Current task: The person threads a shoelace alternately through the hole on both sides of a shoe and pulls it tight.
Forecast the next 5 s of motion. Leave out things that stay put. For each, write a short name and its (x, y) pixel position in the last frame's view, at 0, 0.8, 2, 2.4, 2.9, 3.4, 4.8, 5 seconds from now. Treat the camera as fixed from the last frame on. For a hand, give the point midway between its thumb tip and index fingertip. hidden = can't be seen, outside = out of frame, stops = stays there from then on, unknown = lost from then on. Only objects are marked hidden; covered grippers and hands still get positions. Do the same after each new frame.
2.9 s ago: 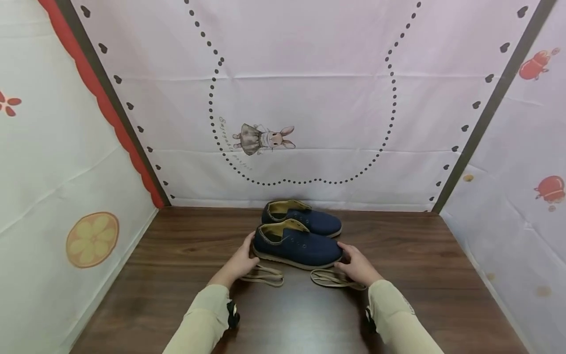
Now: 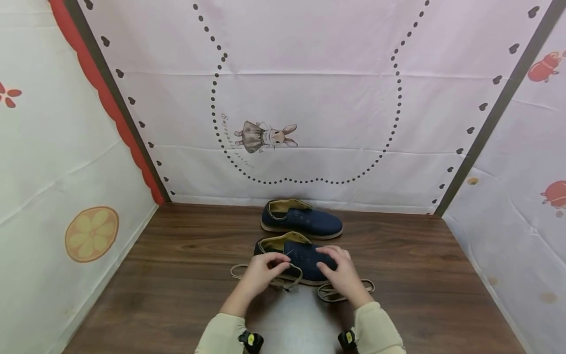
tan flat shoelace: (281, 278) (291, 287) (291, 294) (291, 296) (292, 298) (295, 297) (292, 295) (292, 293)
left hand: (278, 262) (294, 251) (293, 258) (292, 259) (293, 260) (296, 261) stops
right hand: (306, 255) (304, 265) (301, 266) (299, 259) (301, 257) (301, 259) (299, 257) (303, 250)

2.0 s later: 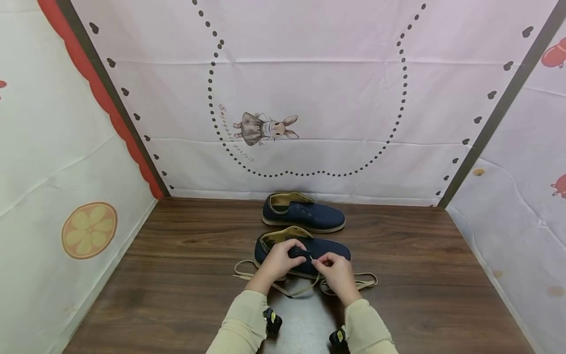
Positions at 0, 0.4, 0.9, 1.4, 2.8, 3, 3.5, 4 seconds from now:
tan flat shoelace: (294, 290) (293, 292) (294, 294) (298, 293) (295, 291) (295, 289) (326, 242) (327, 242)
right hand: (303, 261) (301, 254) (303, 253) (303, 255) (300, 253) (304, 245) (354, 200) (366, 197)

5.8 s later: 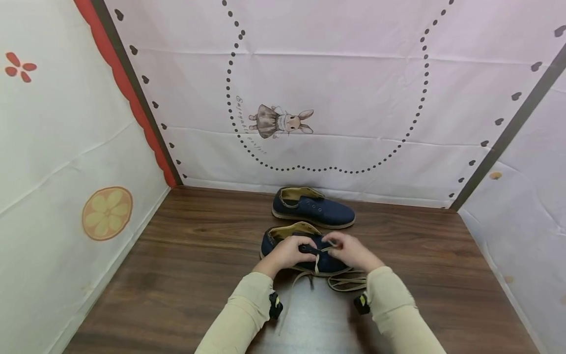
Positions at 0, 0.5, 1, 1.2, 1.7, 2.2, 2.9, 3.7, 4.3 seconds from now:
tan flat shoelace: hidden (318, 260) (319, 258) (318, 258) (318, 258) (318, 259) (318, 258) (316, 240) (315, 240)
left hand: (306, 253) (306, 252) (295, 222) (294, 224) (294, 225) (297, 231) stops

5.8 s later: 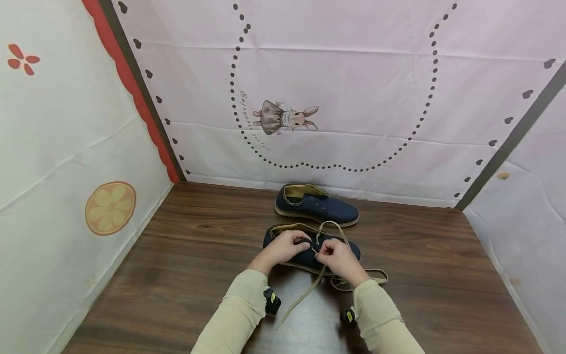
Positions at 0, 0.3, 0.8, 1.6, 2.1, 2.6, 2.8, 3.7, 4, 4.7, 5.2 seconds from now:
left hand: (299, 243) (300, 243) (301, 241) (296, 233) (274, 215) (222, 197) (216, 200) (233, 208) (264, 210) (296, 229) (296, 234)
right hand: (307, 255) (305, 254) (308, 247) (324, 250) (315, 250) (314, 251) (314, 250) (269, 295) (270, 317) (312, 208) (315, 198)

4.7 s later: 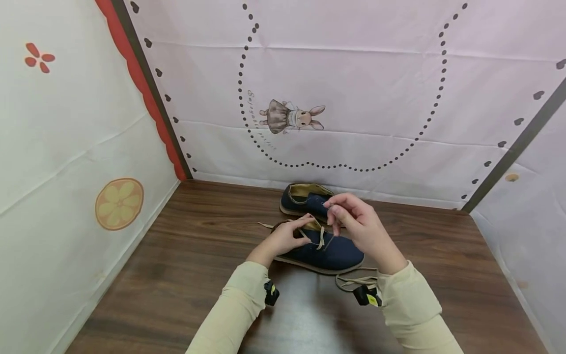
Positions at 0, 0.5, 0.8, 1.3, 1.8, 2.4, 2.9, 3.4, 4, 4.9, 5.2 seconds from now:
left hand: (301, 228) (301, 233) (299, 233) (301, 230) (299, 227) (263, 204) (245, 201) (281, 233) (273, 212) (290, 220) (290, 228)
right hand: (318, 207) (321, 197) (312, 212) (309, 220) (321, 221) (327, 247) (327, 247) unknown

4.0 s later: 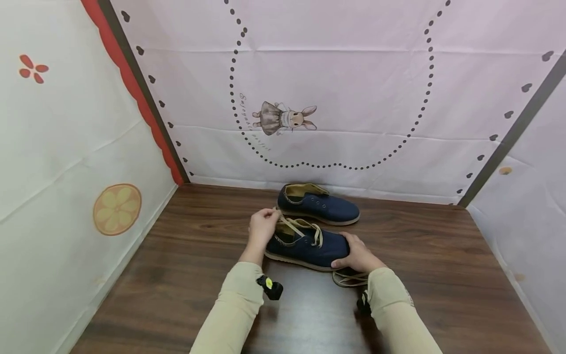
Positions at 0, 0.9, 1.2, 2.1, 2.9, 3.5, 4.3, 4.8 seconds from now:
left hand: (269, 212) (285, 220) (285, 228) (291, 223) (284, 218) (271, 210) (262, 216) (282, 213)

